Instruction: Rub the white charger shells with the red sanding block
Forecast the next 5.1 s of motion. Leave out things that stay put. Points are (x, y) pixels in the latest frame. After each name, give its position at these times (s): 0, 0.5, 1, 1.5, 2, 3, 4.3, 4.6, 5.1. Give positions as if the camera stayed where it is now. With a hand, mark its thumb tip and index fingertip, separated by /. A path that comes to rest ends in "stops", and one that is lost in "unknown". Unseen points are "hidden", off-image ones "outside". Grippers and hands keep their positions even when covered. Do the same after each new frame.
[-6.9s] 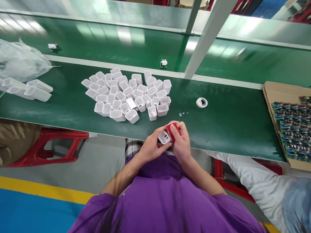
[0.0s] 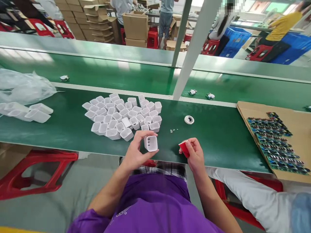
red sanding block: (184, 149) (179, 150) (177, 151) (179, 149) (161, 154) (173, 146) (171, 142) (173, 147) (172, 147)
white charger shell: (151, 143) (50, 130) (42, 119) stops
white charger shell: (90, 115) (90, 115) (90, 115) (81, 119) (138, 152) (166, 150) (164, 148) stops
left hand: (157, 149)/(153, 133) (60, 129)/(44, 126) (68, 119)/(55, 112) (85, 121)/(80, 117) (135, 148)/(142, 135) (169, 157)/(170, 142) (169, 153)/(167, 141) stops
right hand: (185, 139)/(186, 143) (178, 142)/(181, 145) (173, 143)/(179, 145) (178, 141)/(181, 142) (157, 151)/(156, 153) (173, 140)/(171, 146) (171, 135)/(168, 139) (168, 143)/(166, 146) (171, 139)/(168, 144)

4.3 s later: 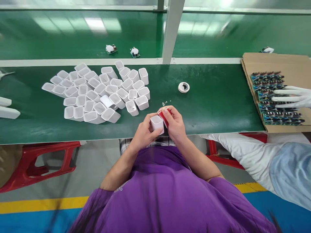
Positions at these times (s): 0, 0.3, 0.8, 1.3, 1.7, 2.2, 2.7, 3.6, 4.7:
red sanding block: (164, 116) (165, 122) (165, 122) (167, 119) (166, 120) (167, 126) (177, 114) (168, 117) (172, 117)
white charger shell: (157, 124) (157, 125) (157, 126) (154, 126) (150, 124) (153, 124) (155, 125) (5, 116) (5, 116)
white charger shell: (49, 87) (49, 87) (49, 87) (49, 87) (49, 87) (49, 87) (49, 87) (49, 87) (154, 120)
left hand: (162, 128)/(160, 116) (163, 127)/(160, 118) (161, 127)/(160, 118) (154, 126)/(159, 115) (148, 122)/(156, 110) (158, 132)/(159, 114) (162, 134)/(159, 115) (17, 110)/outside (159, 125)/(153, 115)
right hand: (162, 109)/(160, 114) (158, 119)/(158, 122) (161, 113)/(160, 119) (167, 108)/(162, 113) (161, 118)/(159, 111) (162, 124)/(159, 123) (171, 110)/(169, 108) (161, 115)/(162, 113) (168, 116)/(165, 110)

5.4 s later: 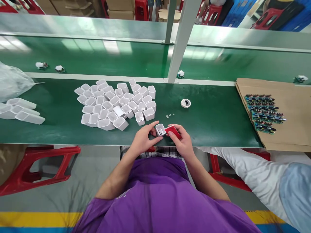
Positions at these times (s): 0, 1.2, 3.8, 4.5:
red sanding block: (173, 132) (177, 132) (179, 123) (175, 130)
white charger shell: (160, 129) (163, 130) (150, 125) (138, 133)
left hand: (160, 136)/(159, 123) (167, 137)/(166, 123) (154, 125)/(157, 117) (136, 134)/(143, 127)
right hand: (169, 131)/(167, 126) (176, 131)/(173, 127) (182, 121)/(174, 121) (172, 126)/(172, 128)

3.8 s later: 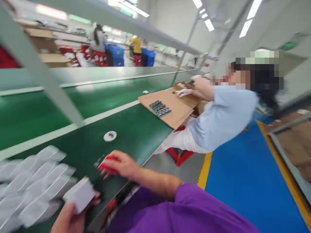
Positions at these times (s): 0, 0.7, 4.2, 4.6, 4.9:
red sanding block: (109, 164) (111, 173) (107, 171) (111, 168) (111, 173)
white charger shell: (79, 195) outside hidden (85, 183) (85, 183)
left hand: (81, 191)/(86, 175) outside/(56, 216) unknown
right hand: (105, 164)/(106, 164) (104, 174)/(110, 173) (95, 184)/(102, 175) (100, 175)/(103, 174) (105, 174)/(109, 173)

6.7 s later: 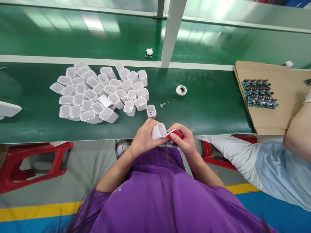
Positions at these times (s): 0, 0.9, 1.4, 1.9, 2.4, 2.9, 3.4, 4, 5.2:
red sanding block: (175, 134) (168, 141) (170, 140) (167, 138) (164, 136) (161, 128) (162, 127) (166, 130) (162, 127)
white charger shell: (159, 131) (154, 133) (154, 135) (153, 132) (156, 131) (155, 133) (155, 133) (154, 131) (148, 131)
left hand: (167, 135)/(160, 130) (157, 133)/(155, 129) (163, 137)/(158, 130) (160, 140)/(158, 123) (161, 141)/(159, 128) (159, 141)/(158, 128) (158, 140)/(158, 128) (160, 138)/(156, 127) (148, 129)/(150, 125)
right hand: (170, 133)/(166, 133) (166, 143)/(163, 141) (165, 142)/(163, 141) (164, 139)/(161, 138) (158, 138)/(157, 136) (158, 120)/(161, 126) (155, 122)/(159, 127) (165, 120)/(163, 124) (160, 119)/(158, 123)

